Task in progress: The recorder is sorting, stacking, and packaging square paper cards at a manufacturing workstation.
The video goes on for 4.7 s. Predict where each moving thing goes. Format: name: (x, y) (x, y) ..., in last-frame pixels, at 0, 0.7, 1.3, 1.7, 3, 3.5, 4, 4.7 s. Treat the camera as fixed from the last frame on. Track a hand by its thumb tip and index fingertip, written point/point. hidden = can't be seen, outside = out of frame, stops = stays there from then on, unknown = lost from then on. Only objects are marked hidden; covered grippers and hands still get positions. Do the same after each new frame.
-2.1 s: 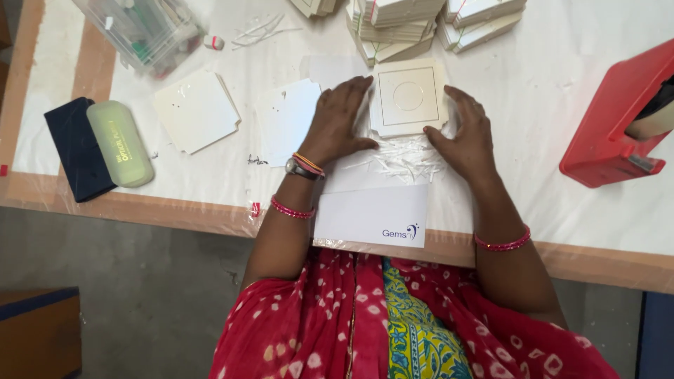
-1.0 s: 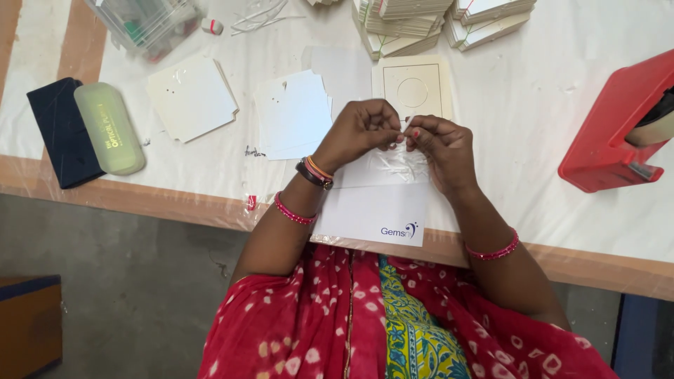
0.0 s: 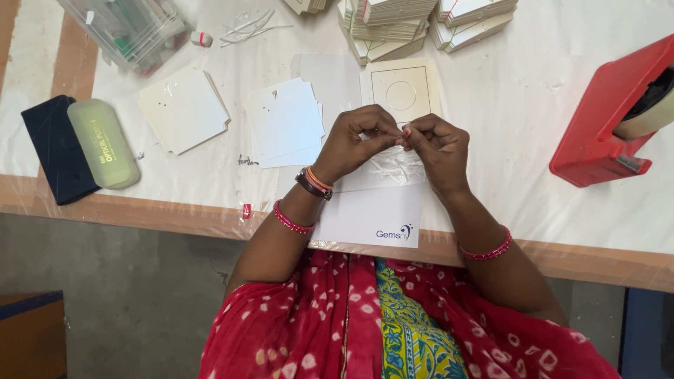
cream square card with gold frame and circle: (400, 96) (400, 96) (400, 96) (400, 96) (400, 96) (396, 97) (404, 94) (421, 131)
short white string: (403, 134) (401, 131) (399, 132) (405, 131) (422, 120) (414, 125) (414, 125) (417, 141)
left hand: (398, 140)/(400, 137) (395, 136)/(396, 132) (395, 133)/(396, 131) (396, 133)/(400, 134) (363, 124)/(355, 80) (354, 118)/(345, 72) (382, 118)/(367, 75) (394, 136)/(406, 116)
right hand: (409, 129)/(406, 132) (405, 135)/(401, 136) (396, 145)/(398, 137) (403, 138)/(405, 138) (422, 122)/(424, 120) (414, 129)/(417, 129) (416, 128)/(419, 126) (416, 141)/(422, 142)

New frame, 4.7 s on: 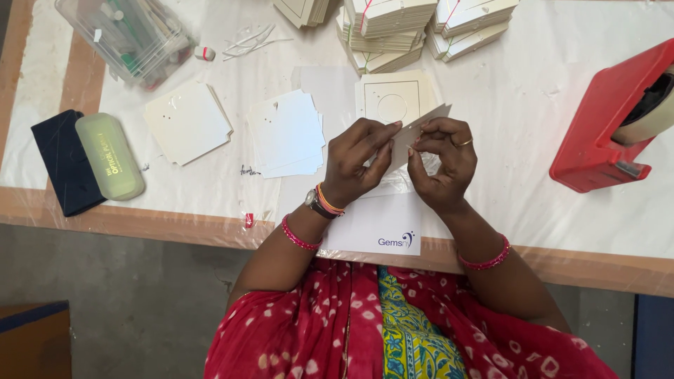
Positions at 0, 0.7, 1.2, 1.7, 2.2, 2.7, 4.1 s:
cream square card with gold frame and circle: (414, 137) (419, 146) (414, 151) (411, 157) (412, 156) (412, 150) (404, 163)
left hand: (388, 142)/(398, 122) (399, 153)/(413, 135) (399, 156)/(415, 140) (404, 153)/(405, 144) (401, 151)/(401, 144) (404, 154)/(408, 137) (398, 147)/(408, 135)

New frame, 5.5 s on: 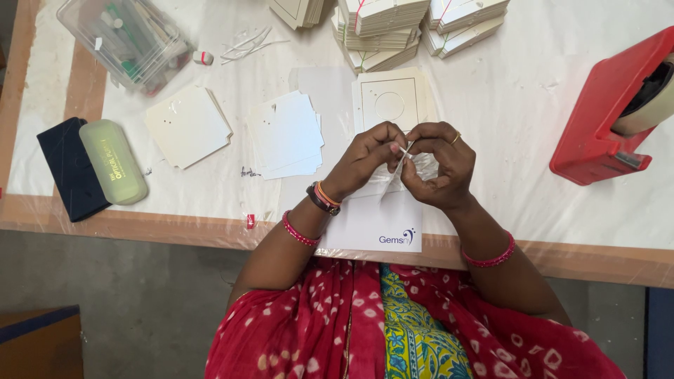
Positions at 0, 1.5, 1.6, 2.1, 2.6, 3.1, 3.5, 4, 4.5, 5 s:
cream square card with gold frame and circle: (399, 165) (291, 88) (272, 98) (182, 131) stops
short white string: (405, 152) (278, 59) (257, 70) (166, 114) stops
left hand: (396, 144)/(400, 151) (256, 93)/(249, 75) (234, 99)/(219, 80) (466, 208)/(483, 176) (378, 287)/(395, 241) (482, 294)/(494, 257) (525, 330)/(543, 300) (520, 324)/(558, 302) (501, 316)/(552, 296) (483, 334)/(532, 318)
right hand: (408, 158)/(414, 151) (413, 136)/(416, 130) (411, 135)/(411, 132) (484, 91)/(487, 87) (527, 68)/(539, 61) (529, 56)/(536, 50) (535, 48)/(539, 48) (533, 44)/(537, 45) (527, 49)/(530, 51) (531, 49)/(533, 50)

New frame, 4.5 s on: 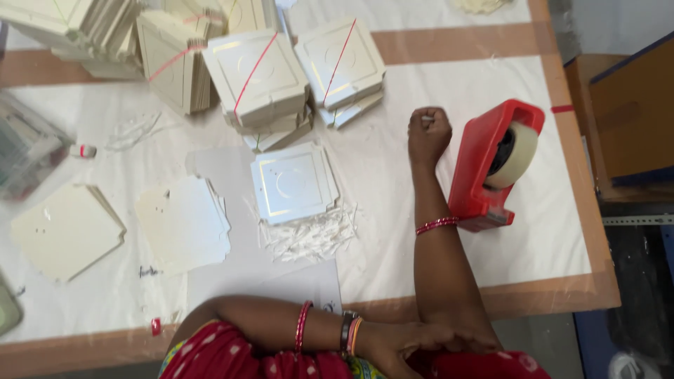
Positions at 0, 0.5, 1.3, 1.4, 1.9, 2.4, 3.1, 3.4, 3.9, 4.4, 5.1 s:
left hand: outside/(472, 353) outside/(462, 374) outside/(470, 366) (436, 376)/(467, 366) outside/(471, 362) outside/(471, 370) (257, 229)/(247, 218) (256, 236)/(257, 235) (253, 243)/(256, 242) (256, 248)/(257, 247) (253, 243)/(251, 238)
right hand: (416, 111)/(419, 112) (419, 111)/(420, 112) (418, 107)/(420, 111) (419, 107)/(421, 110) (417, 108)/(420, 110) (417, 115)/(420, 118) (420, 125)/(421, 129) (419, 122)/(421, 127) (416, 121)/(420, 125) (415, 120)/(417, 125) (420, 119)/(424, 124)

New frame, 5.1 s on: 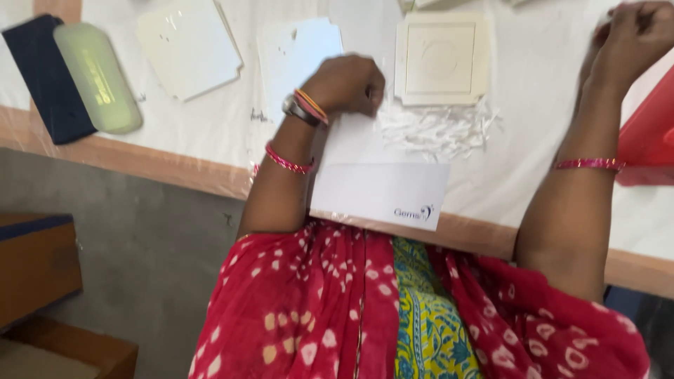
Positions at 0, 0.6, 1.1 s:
short white string: (377, 114) (418, 84) (450, 45)
left hand: (371, 111)/(371, 104) (400, 91)/(393, 88) (432, 54)/(438, 45)
right hand: (624, 10)/(628, 19) (618, 3)/(622, 6) (463, 49)/(460, 35)

